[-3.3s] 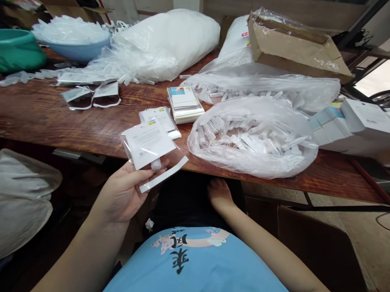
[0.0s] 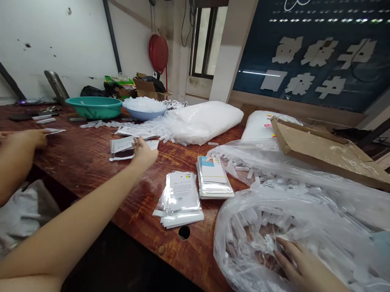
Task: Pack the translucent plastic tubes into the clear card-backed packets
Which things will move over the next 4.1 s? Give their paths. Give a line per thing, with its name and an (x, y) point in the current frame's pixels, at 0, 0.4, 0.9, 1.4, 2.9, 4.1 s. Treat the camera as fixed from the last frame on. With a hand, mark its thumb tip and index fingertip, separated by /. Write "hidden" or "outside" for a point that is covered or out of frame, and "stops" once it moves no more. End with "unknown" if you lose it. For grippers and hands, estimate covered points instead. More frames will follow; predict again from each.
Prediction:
left hand: (169, 148)/(168, 141) (232, 159)/(230, 156) (250, 174)/(249, 170) (272, 222)/(280, 223) outside outside/(305, 286)
right hand: (280, 248)/(276, 239) (290, 240)/(282, 224) (305, 249)/(284, 223) (304, 240)/(289, 224) outside outside

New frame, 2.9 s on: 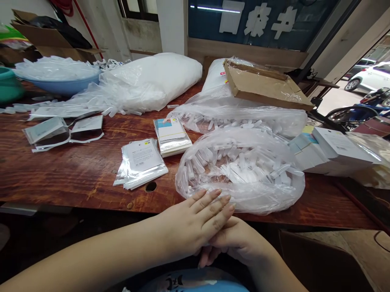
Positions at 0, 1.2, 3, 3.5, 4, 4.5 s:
clear card-backed packet: (141, 159) (141, 159) (140, 195) (152, 196) (163, 196) (168, 196)
bunch of translucent plastic tubes: hidden (234, 192) hidden hidden (184, 234) (185, 235)
left hand: (211, 234)/(232, 210) (214, 183)/(221, 180) (119, 217)/(125, 206) unknown
right hand: (206, 245)/(200, 246) (234, 203)/(220, 198) unknown

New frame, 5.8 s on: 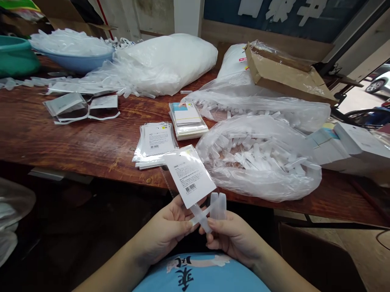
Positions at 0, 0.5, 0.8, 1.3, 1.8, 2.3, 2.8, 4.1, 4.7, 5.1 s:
clear card-backed packet: (190, 178) (194, 182) (194, 184) (187, 180) (193, 184) (191, 190) (194, 193) (206, 195) (201, 197) (188, 196)
bunch of translucent plastic tubes: (211, 211) (220, 221) (224, 228) (248, 205) (218, 226) (213, 236) (214, 231) (202, 229) hidden hidden
left hand: (199, 222)/(204, 190) (215, 220)/(212, 191) (226, 230)/(229, 211) (214, 219)/(215, 196) (206, 237)/(211, 208) (215, 253)/(224, 226) (212, 260)/(223, 222) (205, 244)/(216, 219) (211, 244)/(224, 212) (207, 231)/(214, 203)
right hand: (208, 220)/(201, 220) (208, 224)/(221, 190) (212, 227)/(223, 197) (235, 207)/(235, 196) (219, 215)/(214, 232) (218, 205)/(209, 235) (207, 241)/(235, 209) (217, 228)/(215, 183) (217, 214)/(211, 179) (221, 207)/(208, 181)

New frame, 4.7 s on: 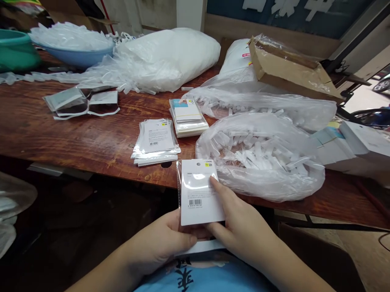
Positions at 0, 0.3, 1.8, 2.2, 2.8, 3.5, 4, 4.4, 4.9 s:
clear card-backed packet: (200, 195) (187, 193) (121, 89) stops
bunch of translucent plastic tubes: hidden hidden hidden (257, 150) (294, 132) (256, 220) (228, 223) (225, 220) (210, 215)
left hand: (207, 242)/(222, 210) (204, 229)/(212, 201) (221, 100)/(219, 96) (217, 101)/(214, 99) unknown
right hand: (216, 212)/(210, 176) (220, 205)/(207, 178) (264, 155)/(253, 149) (265, 155)/(252, 146) (289, 131)/(278, 131) (243, 198)/(229, 206) (223, 208)/(213, 212) (217, 218)/(207, 219) (206, 223)/(192, 211)

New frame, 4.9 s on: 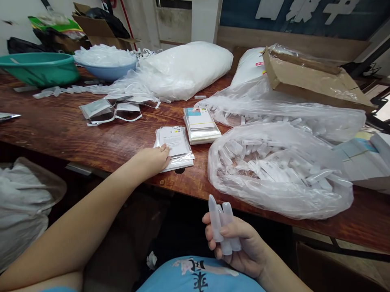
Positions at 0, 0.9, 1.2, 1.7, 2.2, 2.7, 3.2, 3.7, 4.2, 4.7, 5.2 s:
clear card-backed packet: (174, 143) (197, 187) (197, 185) (194, 195) (201, 208) (202, 204) (203, 208) (209, 213) (230, 228) (223, 219) (222, 207)
bunch of translucent plastic tubes: (224, 226) (208, 236) (215, 237) (223, 230) (224, 244) (225, 239) (228, 241) (264, 266) outside outside (269, 271)
left hand: (168, 158)/(170, 149) (193, 206)/(194, 188) (193, 203)/(194, 191) (214, 226)/(216, 208) (227, 264)/(234, 231) (227, 265)/(236, 235) (228, 266)/(234, 237) (228, 282)/(240, 238) outside/(261, 277) outside/(249, 250) (226, 252)/(227, 219)
right hand: (220, 235)/(205, 221) (201, 248)/(195, 248) (207, 244)/(204, 235) (216, 227)/(221, 209) (215, 257)/(230, 210) (210, 256)/(249, 199) (216, 252)/(255, 200) unknown

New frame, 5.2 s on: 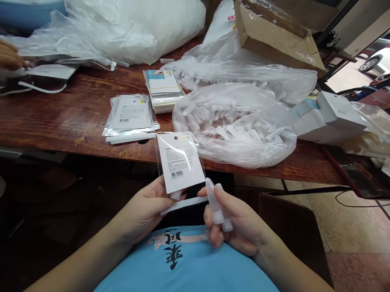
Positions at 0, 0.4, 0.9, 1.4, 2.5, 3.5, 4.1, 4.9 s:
clear card-backed packet: (180, 165) (187, 170) (169, 165) (177, 170) (182, 173) (171, 172) (173, 174) (173, 154)
bunch of translucent plastic tubes: (219, 207) (198, 217) (201, 207) (201, 208) (207, 208) (177, 209) hidden hidden
left hand: (183, 201)/(187, 176) (182, 211)/(187, 178) (173, 203)/(178, 175) (181, 216)/(192, 183) (186, 217)/(195, 183) (175, 218)/(187, 187) (174, 201)/(162, 158) (180, 176)/(170, 151)
right hand: (214, 185)/(198, 195) (189, 230)/(182, 226) (193, 210)/(204, 209) (195, 217)/(196, 202) (198, 209)/(216, 183) (202, 190)/(196, 161) (191, 201)/(189, 162) (192, 168)/(190, 144)

